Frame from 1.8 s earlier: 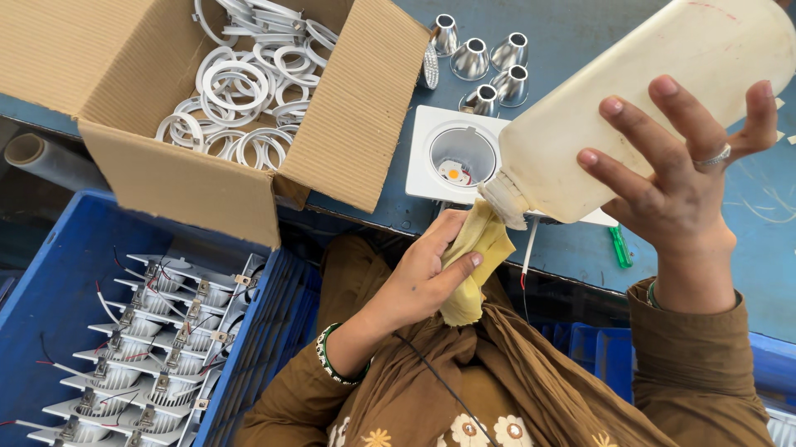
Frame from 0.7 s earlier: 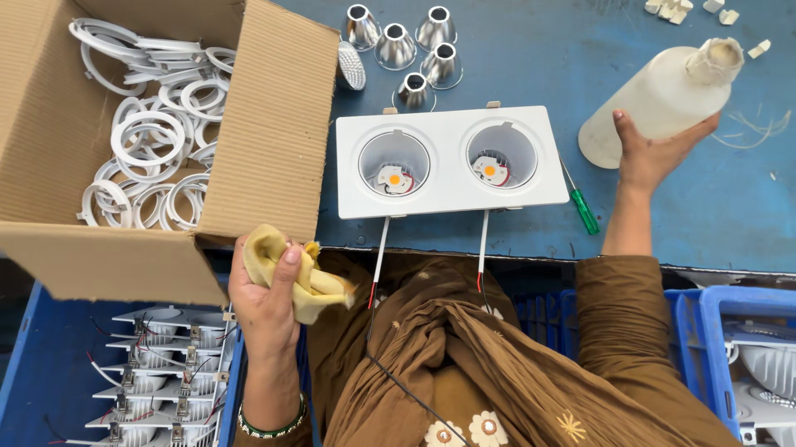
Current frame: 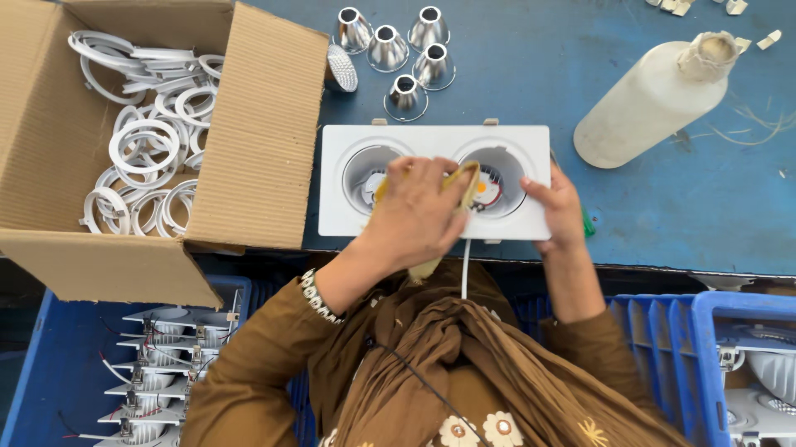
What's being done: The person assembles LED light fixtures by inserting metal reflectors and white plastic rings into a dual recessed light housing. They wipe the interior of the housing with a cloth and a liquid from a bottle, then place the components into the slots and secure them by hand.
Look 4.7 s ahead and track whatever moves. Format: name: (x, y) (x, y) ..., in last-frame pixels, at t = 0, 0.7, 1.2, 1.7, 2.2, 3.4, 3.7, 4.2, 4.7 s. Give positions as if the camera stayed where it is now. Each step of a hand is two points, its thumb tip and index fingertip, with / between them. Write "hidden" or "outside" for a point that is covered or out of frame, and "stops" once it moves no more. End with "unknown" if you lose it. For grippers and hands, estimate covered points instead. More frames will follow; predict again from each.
yellow cloth: (445, 205) (427, 197) (426, 199) (427, 199) (429, 197) (429, 189) (436, 186) (428, 184) (429, 184)
white dual light housing: (435, 181) (432, 194) stops
left hand: (463, 215)/(465, 169) (510, 259)/(477, 199) (515, 249)/(481, 195) (513, 248)/(482, 195) (512, 251)/(490, 194) (503, 243)/(490, 208) (513, 252)/(493, 203) (504, 246)/(466, 212) (517, 244)/(484, 194)
right hand: (524, 180)/(520, 153) (521, 202)/(521, 177) stops

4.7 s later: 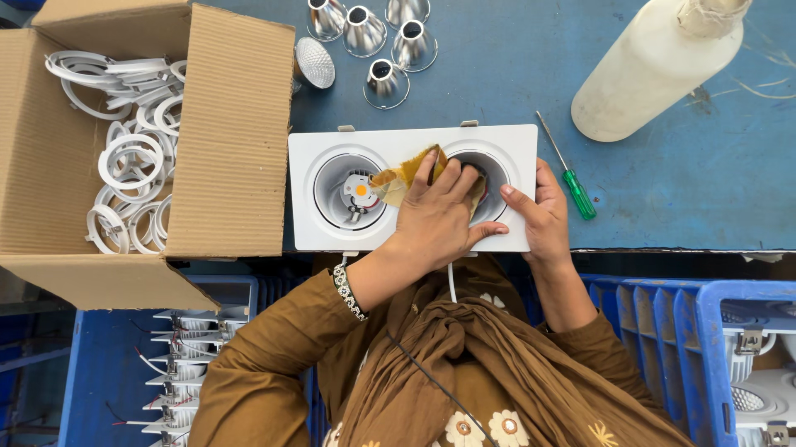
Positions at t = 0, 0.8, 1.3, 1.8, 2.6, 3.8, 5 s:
yellow cloth: (408, 176) (406, 182) (404, 193) (406, 179) (403, 183) (317, 199) (313, 201)
white dual light housing: (413, 189) (411, 192) (414, 190) (412, 190) (415, 191) (435, 190) (439, 188)
left hand: (504, 230)/(468, 179) (500, 228)/(463, 187) (490, 238)/(458, 205) (492, 246)/(462, 195) (491, 235)/(459, 205) (405, 233)/(365, 196) (405, 219)/(360, 194)
right hand: (505, 187)/(510, 156) (504, 189)/(509, 159) (506, 188)/(511, 159) (506, 189)/(513, 160) (505, 188)/(511, 158) (521, 193)/(528, 162) (522, 191)/(531, 161)

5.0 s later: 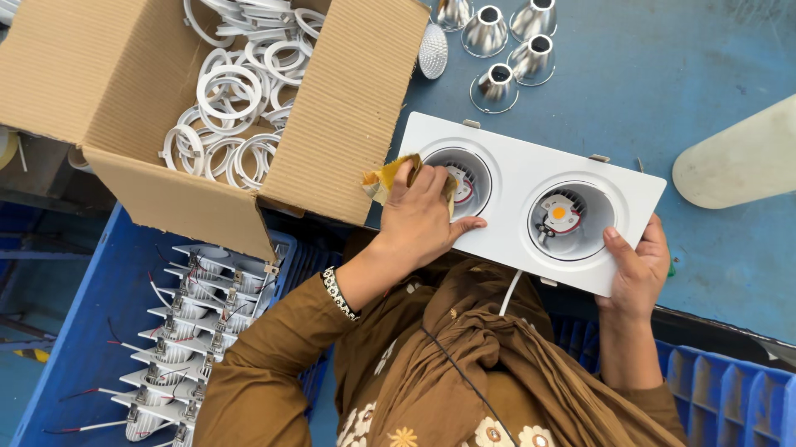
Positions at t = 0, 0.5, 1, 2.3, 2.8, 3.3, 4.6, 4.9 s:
yellow cloth: (393, 180) (395, 177) (396, 166) (400, 170) (385, 221) (207, 240) (241, 149) (241, 149)
white dual light housing: (522, 202) (517, 202) (522, 199) (523, 200) (522, 198) (542, 179) (506, 175) (508, 179)
chrome cone reflector: (430, 52) (430, 52) (430, 52) (430, 52) (430, 52) (430, 52) hidden (466, 9)
left hand: (482, 223)/(438, 186) (485, 224)/(452, 185) (457, 209)/(439, 206) (481, 223)/(448, 187) (381, 209)/(389, 197) (144, 224)/(146, 212) (439, 50)/(431, 38) (473, 55)/outside
right hand: (608, 228)/(623, 202) (606, 227)/(620, 201) (609, 225)/(622, 200) (614, 223)/(625, 201) (615, 220)/(626, 199) (630, 203)/(628, 177) (605, 192)/(607, 173) (612, 191)/(610, 175)

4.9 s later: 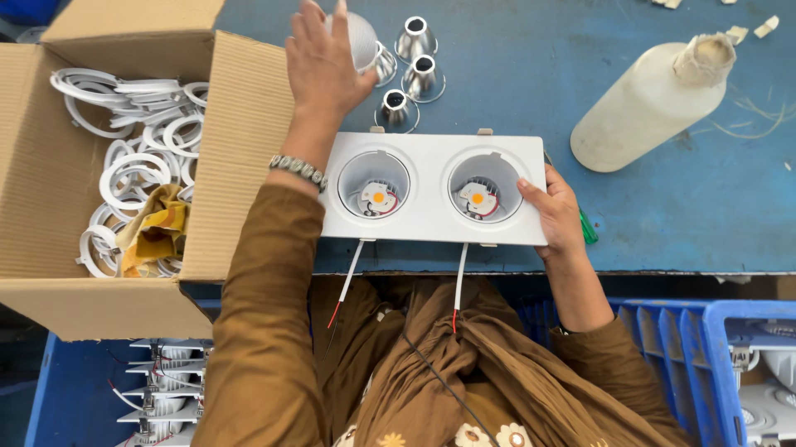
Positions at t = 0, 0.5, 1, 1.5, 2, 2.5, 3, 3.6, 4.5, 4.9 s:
white dual light housing: (432, 189) (428, 200) stops
chrome cone reflector: (352, 42) (424, 171) (487, 220) (492, 216) (492, 216) (494, 215) (493, 217) (486, 220) (479, 217) (480, 218)
left hand: (370, 82)/(344, 17) (446, 222)/(438, 133) (499, 260)/(496, 188) (510, 254)/(492, 182) (508, 252)/(490, 181) (507, 251)/(491, 183) (509, 250)/(483, 184) (482, 213)/(456, 145) (468, 208)/(463, 152) (469, 209)/(464, 152)
right hand: (523, 178)/(519, 163) (534, 188)/(522, 173) (548, 212)/(526, 198) (550, 211)/(529, 198) (553, 211)/(531, 201) (550, 214)/(532, 200) (544, 215)/(534, 201) (513, 226)/(530, 190) (510, 214)/(526, 184) (509, 223)/(531, 178)

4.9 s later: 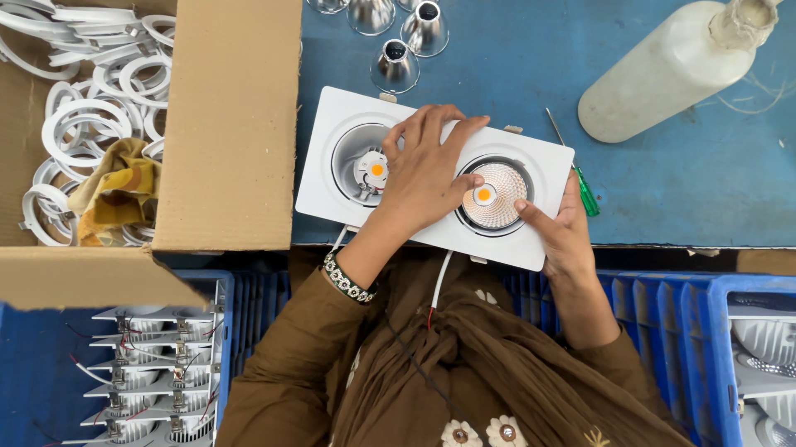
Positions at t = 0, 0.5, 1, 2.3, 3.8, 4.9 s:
white dual light housing: (434, 178) (434, 179) (434, 174) (446, 177) (450, 179) (449, 183)
chrome cone reflector: (396, 66) (396, 66) (396, 66) (432, 34) (393, 156) (396, 158)
left hand: (479, 185)/(482, 121) (488, 179)/(485, 131) (478, 165)/(477, 113) (423, 9)/(413, 15) (351, 146)/(334, 115) (375, 154)/(342, 116)
right hand: (518, 203)/(545, 157) (508, 213)/(543, 161) (521, 195)/(542, 160) (544, 181)/(549, 156) (388, 211)/(376, 124) (414, 222)/(401, 177)

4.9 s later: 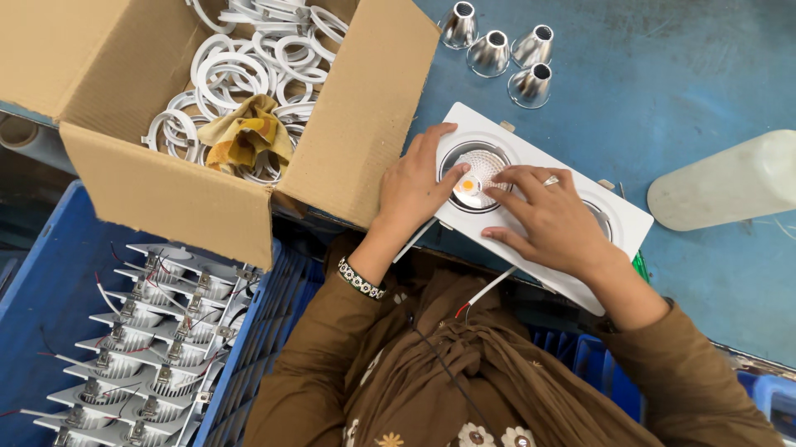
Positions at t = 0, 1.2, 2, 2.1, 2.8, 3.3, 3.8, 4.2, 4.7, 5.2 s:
white dual light housing: (529, 209) (525, 205) (527, 204) (526, 204) (517, 212) stops
chrome cone reflector: (476, 176) (477, 174) (477, 175) (478, 174) (481, 183) (448, 134) (448, 132) (446, 135) (466, 179) (472, 181)
left hand: (467, 166)/(449, 127) (462, 161)/(455, 132) (465, 163)/(458, 136) (467, 162)/(453, 121) (467, 204)/(481, 158) (456, 154)/(436, 92) (460, 152)/(438, 94) (460, 153)/(438, 96) (471, 203)/(471, 137) (468, 211)/(478, 152)
right hand: (487, 233)/(488, 191) (484, 245)/(487, 193) (480, 255)/(488, 203) (482, 247)/(493, 197) (491, 231)/(500, 184) (469, 248)/(479, 189) (455, 257)/(462, 192) (480, 220)/(496, 176) (573, 137)/(566, 133) (550, 146)/(553, 128)

